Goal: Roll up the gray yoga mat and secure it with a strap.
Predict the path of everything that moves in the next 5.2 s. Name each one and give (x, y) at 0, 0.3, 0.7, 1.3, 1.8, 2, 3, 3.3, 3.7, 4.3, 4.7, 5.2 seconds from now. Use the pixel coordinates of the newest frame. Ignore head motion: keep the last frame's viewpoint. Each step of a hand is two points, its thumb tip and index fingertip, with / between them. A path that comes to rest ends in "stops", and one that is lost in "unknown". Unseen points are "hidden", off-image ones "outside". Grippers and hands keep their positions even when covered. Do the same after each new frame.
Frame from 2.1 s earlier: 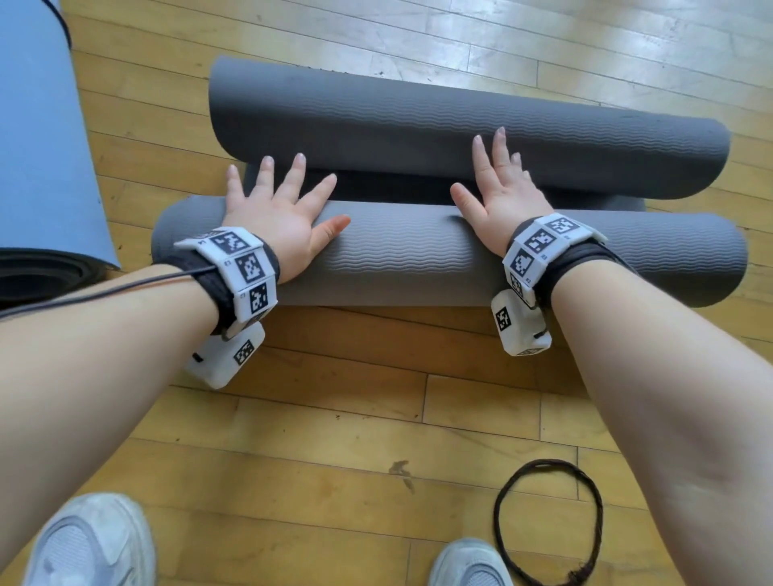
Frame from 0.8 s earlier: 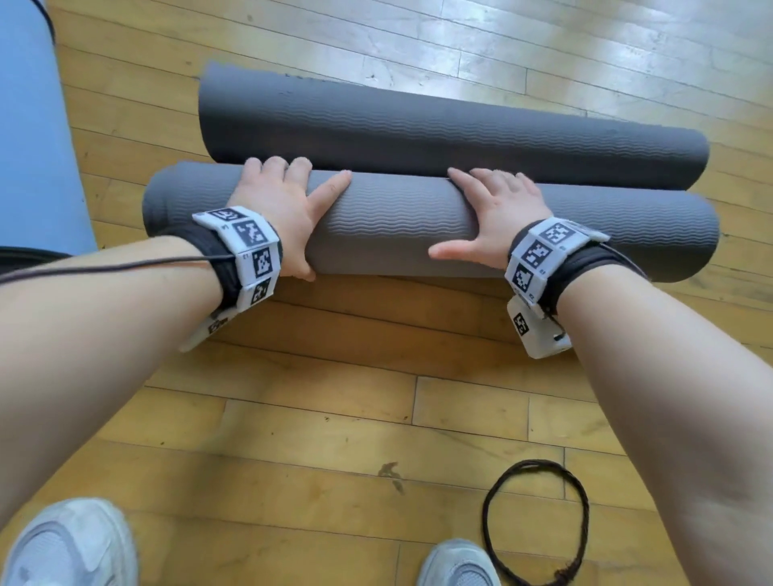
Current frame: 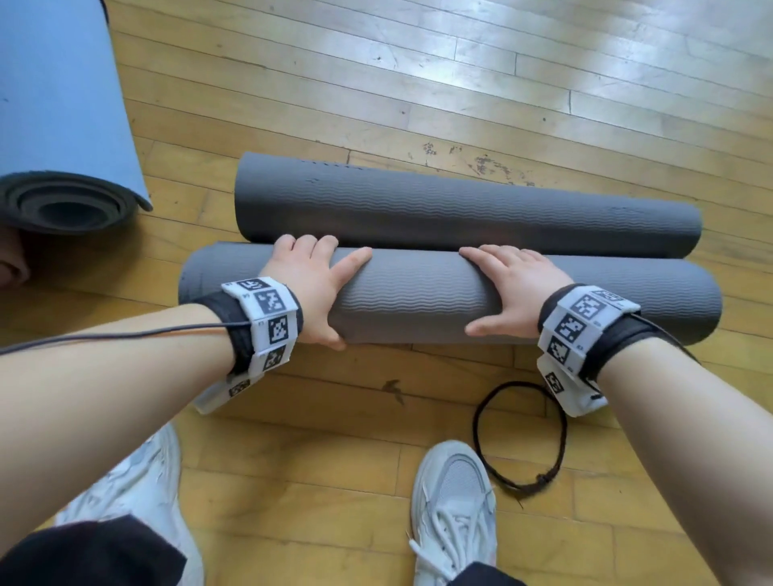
gray yoga mat: (449, 280) (447, 266) (446, 249) (446, 229) (441, 212) (444, 211) (444, 229) (451, 275) (450, 247) (446, 224) (439, 203) (437, 195)
left hand: (361, 333)/(369, 241) (380, 251)/(363, 202) (372, 212)/(349, 170) (371, 204)/(352, 152) (376, 232)/(352, 119) (377, 222)/(358, 125) (340, 280)/(365, 185) (342, 315)/(373, 226) (330, 268)/(373, 216) (374, 272)/(379, 176) (373, 234)/(422, 161) (446, 240)/(468, 151)
right hand: (458, 320)/(460, 243) (454, 248)/(462, 216) (452, 215)/(469, 174) (451, 193)/(466, 165) (462, 220)/(480, 177) (465, 225)/(480, 183) (473, 281)/(470, 193) (478, 322)/(479, 233) (488, 269)/(494, 211) (491, 234)/(505, 183) (531, 240)/(551, 191) (559, 256)/(588, 263)

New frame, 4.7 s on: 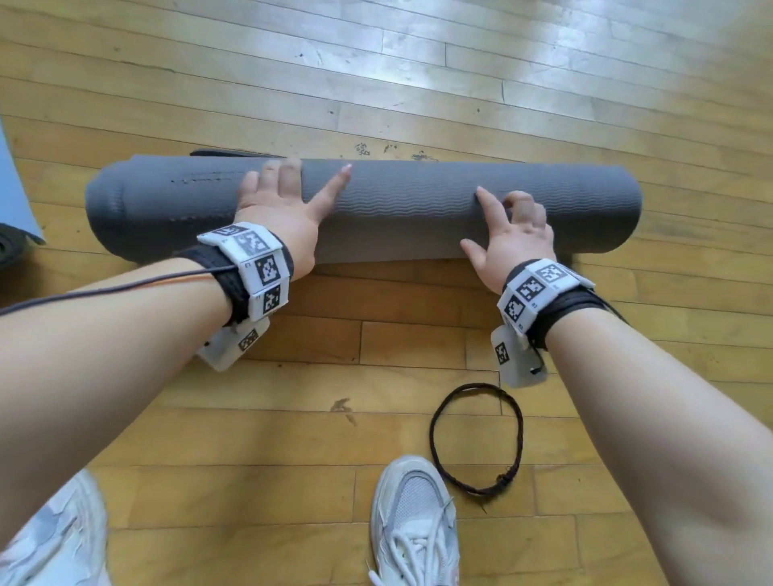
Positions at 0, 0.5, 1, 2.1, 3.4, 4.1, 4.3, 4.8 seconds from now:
gray yoga mat: (368, 209) (367, 200) (385, 218) hidden hidden hidden hidden (682, 146)
left hand: (301, 248)/(343, 166) (382, 247)/(394, 151) (388, 267)/(414, 174) unknown
right hand: (468, 239)/(482, 187) (499, 252)/(530, 255) (532, 210)/(495, 258) unknown

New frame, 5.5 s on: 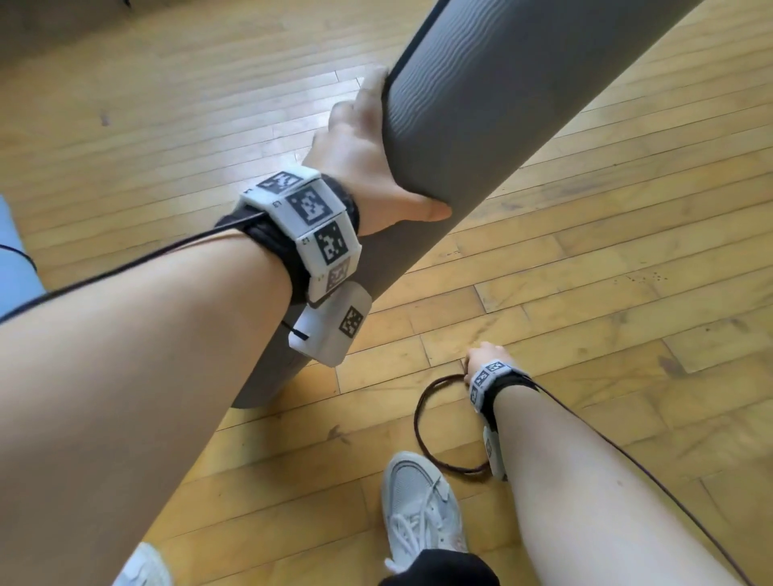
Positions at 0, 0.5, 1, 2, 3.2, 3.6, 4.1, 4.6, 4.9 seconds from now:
gray yoga mat: (417, 193) (425, 183) (219, 205) outside hidden outside outside outside outside
black elastic loop strap: (453, 425) (459, 385) hidden hidden hidden hidden hidden hidden hidden
left hand: (444, 206)/(384, 74) (443, 228)/(389, 80) (253, 254)/(108, 59) unknown
right hand: (472, 373)/(474, 367) (476, 332)/(475, 329) outside unknown

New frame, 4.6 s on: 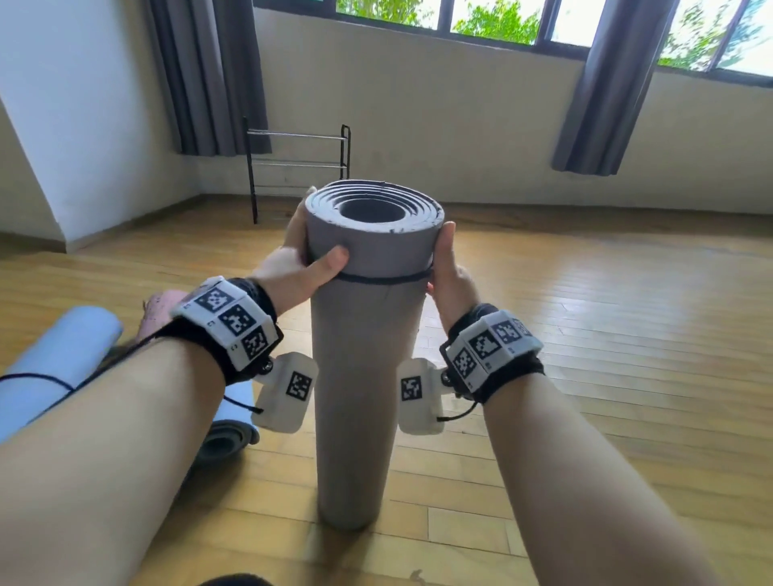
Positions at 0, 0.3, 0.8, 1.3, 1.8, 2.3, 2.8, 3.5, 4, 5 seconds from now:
gray yoga mat: (362, 369) (367, 375) (370, 369) (371, 366) (364, 363) (365, 360) (368, 359) (365, 355) (359, 350) (358, 347)
black elastic loop strap: (377, 279) (379, 311) (379, 328) (380, 333) (370, 337) (372, 344) (373, 360) (372, 366) (366, 362) (362, 381)
left hand: (360, 250)/(320, 202) (357, 288)/(309, 237) (357, 299)/(319, 244) (363, 307)/(299, 243) (351, 307)/(297, 252) (342, 299)/(293, 254) (367, 339)/(310, 274) (369, 373)/(315, 293) (367, 365)/(309, 292) (355, 358)/(296, 291)
right hand: (441, 213)/(412, 236) (472, 227)/(431, 234) (476, 239)/(427, 244) (459, 260)/(440, 244) (446, 268)/(433, 251) (441, 272)/(424, 274) (455, 280)/(429, 269) (432, 292)/(410, 303) (422, 305)/(415, 318) (423, 295)/(403, 315)

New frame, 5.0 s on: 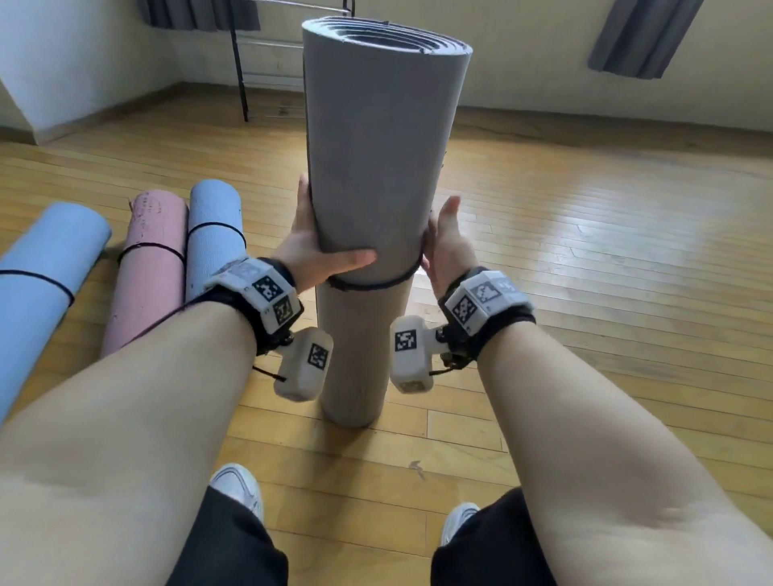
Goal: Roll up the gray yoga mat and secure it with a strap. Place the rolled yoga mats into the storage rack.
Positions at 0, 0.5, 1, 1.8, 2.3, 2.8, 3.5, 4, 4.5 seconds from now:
gray yoga mat: (367, 248) (366, 245) (367, 245) (360, 217) (340, 254) (332, 284) (330, 285) (347, 258) (405, 264)
black elastic loop strap: (371, 285) (368, 296) (366, 302) (361, 263) (335, 210) (327, 252) (325, 252) (325, 216) (386, 356)
blue rolled yoga mat with dark inner side: (216, 239) (216, 239) (216, 239) (216, 239) (216, 239) (216, 239) (232, 264) (248, 255) (255, 263)
left hand: (365, 259)/(295, 179) (362, 275)/(298, 197) (360, 292)/(295, 207) (350, 262)/(326, 244) (334, 316)/(310, 291) (243, 348)/(229, 299) (212, 340)/(223, 301) (241, 269)/(229, 236) (180, 61)/(183, 5)
right hand: (446, 188)/(418, 216) (444, 194)/(415, 225) (442, 217)/(426, 245) (365, 260)/(398, 241) (350, 318)/(372, 286) (349, 397)/(351, 329) (357, 387)/(347, 332) (378, 267)/(382, 233) (478, 132)/(506, 100)

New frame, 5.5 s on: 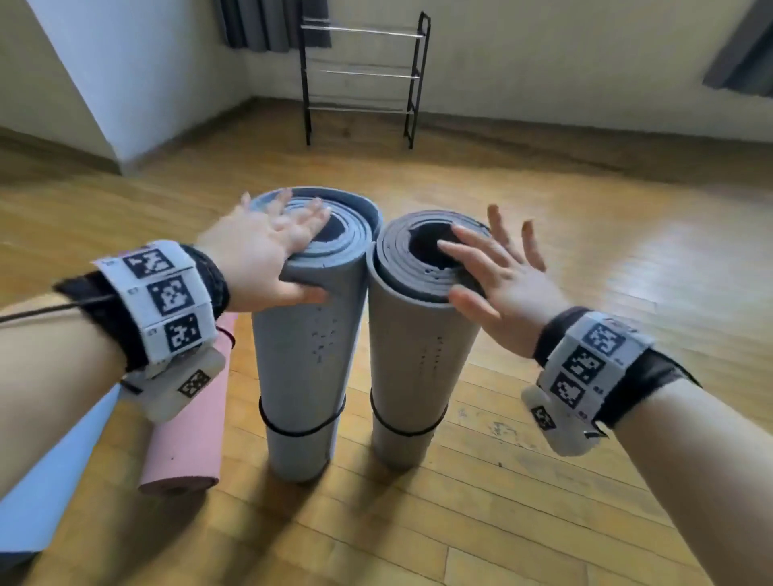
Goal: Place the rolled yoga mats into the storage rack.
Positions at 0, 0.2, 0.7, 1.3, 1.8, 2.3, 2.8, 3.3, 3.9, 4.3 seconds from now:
gray yoga mat: (417, 350) (428, 329) (434, 291) (393, 242) (387, 33) outside outside outside outside outside
black elastic loop strap: (407, 431) (419, 398) (426, 349) (362, 289) (343, 75) outside outside outside outside outside
blue rolled yoga mat with dark inner side: (308, 344) (315, 318) (317, 238) (254, 148) outside outside outside outside outside outside
left hand: (329, 293)/(327, 205) (336, 308)/(336, 220) (281, 329)/(320, 245) (216, 270)/(265, 237) outside outside outside outside outside outside
right hand: (439, 289)/(434, 236) (449, 330)/(453, 240) (464, 325)/(441, 248) (444, 258)/(405, 236) outside outside outside outside outside outside

